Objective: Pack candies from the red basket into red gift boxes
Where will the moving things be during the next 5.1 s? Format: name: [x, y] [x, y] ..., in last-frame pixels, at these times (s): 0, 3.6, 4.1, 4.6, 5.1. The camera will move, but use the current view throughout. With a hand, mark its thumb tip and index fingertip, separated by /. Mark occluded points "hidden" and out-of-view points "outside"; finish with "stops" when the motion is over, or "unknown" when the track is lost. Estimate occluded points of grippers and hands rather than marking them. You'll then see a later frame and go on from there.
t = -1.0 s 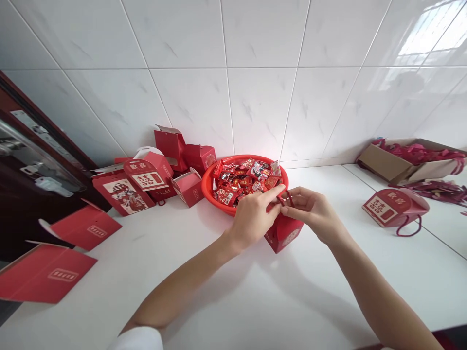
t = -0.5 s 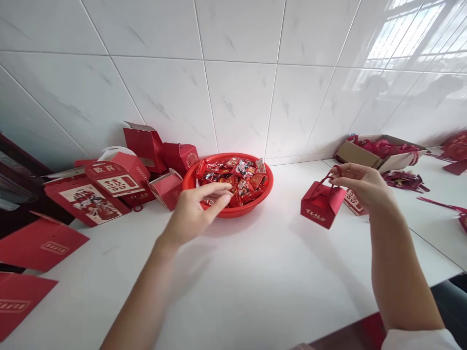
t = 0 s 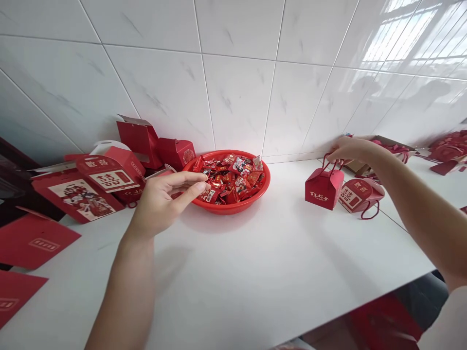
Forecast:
red gift box with white interior: [15, 299] [147, 278] [223, 244] [213, 248] [204, 251]
left hand: [209, 184]/[208, 180] [129, 241]/[130, 249] [204, 217]/[214, 227] [196, 242]/[202, 221] [188, 274]/[205, 220]

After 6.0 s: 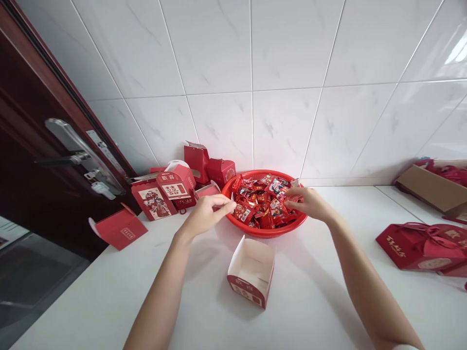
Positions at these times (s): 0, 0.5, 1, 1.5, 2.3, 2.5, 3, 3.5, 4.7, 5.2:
red and white candy with black lettering: hidden hidden hidden hidden [260, 191] [259, 192] [261, 194] [266, 193] [268, 198] [258, 196]
left hand: [238, 204]/[234, 214] [255, 204]/[261, 194] [258, 205]/[258, 207] [265, 204]/[267, 203] [259, 187]/[261, 189] [254, 188]/[256, 188] [262, 195]/[260, 200] [262, 200]/[258, 202] [272, 203]/[269, 208] [260, 194]/[260, 200]
right hand: [285, 203]/[282, 201] [273, 218]/[270, 206] [274, 206]/[282, 211] [278, 199]/[284, 206] [282, 199]/[276, 196] [269, 205]/[265, 185] [261, 200]/[257, 196] [272, 189]/[275, 195] [265, 196]/[269, 205] [258, 210]/[261, 197]

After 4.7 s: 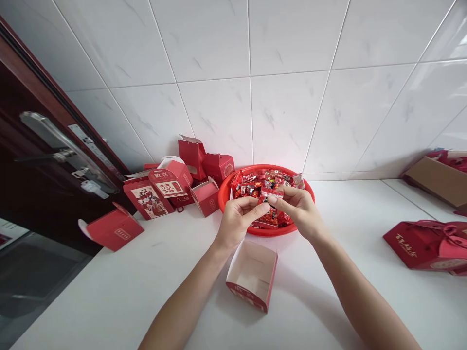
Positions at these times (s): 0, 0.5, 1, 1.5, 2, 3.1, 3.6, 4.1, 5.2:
red and white candy with black lettering: [269, 197] [258, 196] [256, 196] [261, 196] [258, 198] hidden [268, 192] [272, 189] hidden
small red candy with white label: hidden hidden hidden hidden hidden [244, 214] [246, 213] [247, 196] [263, 192]
left hand: [274, 204]/[270, 208] [260, 194]/[261, 199] [263, 199]/[262, 202] [267, 205]/[266, 204] [261, 205]/[259, 202] [246, 189]/[248, 196] [251, 218]/[250, 210] [248, 190]/[246, 188] [260, 196]/[256, 190]
right hand: [267, 196]/[271, 206] [259, 212]/[261, 196] [258, 216]/[261, 196] [263, 214]/[260, 199] [260, 217]/[254, 206] unknown

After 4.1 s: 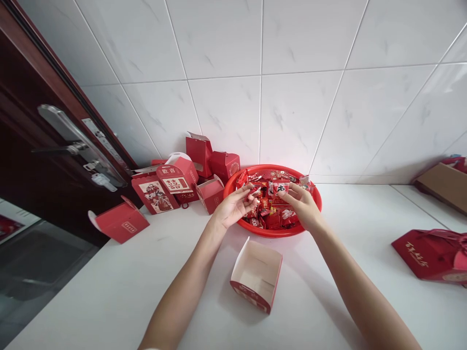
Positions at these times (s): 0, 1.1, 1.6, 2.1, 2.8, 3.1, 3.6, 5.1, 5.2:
small red candy with white label: [253, 195] [269, 192] [280, 197] [280, 196] [278, 200] [279, 201] [282, 197] [284, 195] [285, 195]
left hand: [254, 189]/[252, 187] [266, 196]/[262, 190] [254, 191]/[253, 190] [261, 200]/[266, 203] [248, 197]/[257, 191] [264, 209]/[267, 213] [259, 192]/[263, 192] [239, 209]/[248, 202] [246, 204]/[253, 201]
right hand: [275, 191]/[276, 190] [272, 193]/[271, 188] [278, 187]/[279, 182] [278, 188]/[283, 188] [275, 191]/[281, 183] [275, 192]/[283, 188] [278, 189]/[284, 184] [283, 187]/[291, 185] [284, 186]/[293, 183]

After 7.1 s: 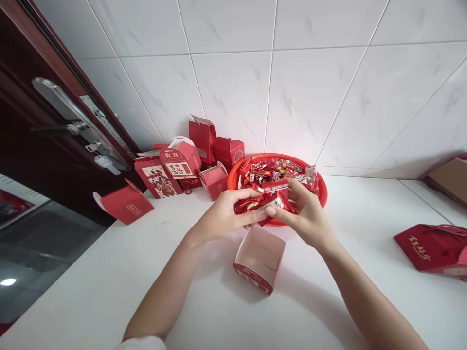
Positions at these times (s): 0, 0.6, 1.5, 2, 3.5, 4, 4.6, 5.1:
red and white candy with black lettering: hidden [264, 237] [257, 267] [259, 267] [261, 272] stops
small red candy with white label: [276, 204] [257, 247] hidden hidden hidden hidden hidden hidden
dark red candy with gold print: hidden [229, 235] [234, 246] [235, 253] [262, 219] [269, 270] [266, 267] [266, 267]
orange-red wrapped candy: hidden hidden hidden hidden hidden [240, 251] [261, 226] [269, 222]
right hand: [264, 209]/[267, 192] [266, 244]/[260, 244] [269, 263]/[257, 267] [281, 262]/[273, 273] [268, 223]/[271, 222] [276, 260]/[271, 267] [267, 232]/[266, 238] [276, 227]/[282, 234]

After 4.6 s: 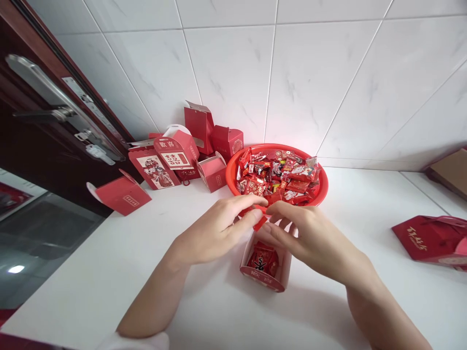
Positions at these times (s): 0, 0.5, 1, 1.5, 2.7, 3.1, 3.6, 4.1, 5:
red gift box with white interior: [266, 260] [266, 260] [264, 262] [262, 265] [261, 250] [265, 257] [265, 259] [260, 257] [257, 253]
orange-red wrapped candy: [260, 217] [268, 213] [277, 237] [256, 254] [263, 248] [263, 248] hidden hidden hidden
left hand: [260, 213]/[270, 211] [262, 227]/[256, 217] [250, 229]/[250, 230] [254, 228]/[247, 232] [250, 227]/[247, 238] [258, 257]/[256, 242] [257, 290]/[270, 238] [253, 290]/[259, 246] [250, 247]/[246, 241]
right hand: [266, 223]/[265, 229] [276, 219]/[281, 225] [285, 236]/[288, 245] [277, 260]/[273, 268] [290, 222]/[305, 229] [272, 224]/[291, 238] [275, 248]/[272, 243] [281, 249]/[267, 240] [267, 262]/[266, 238]

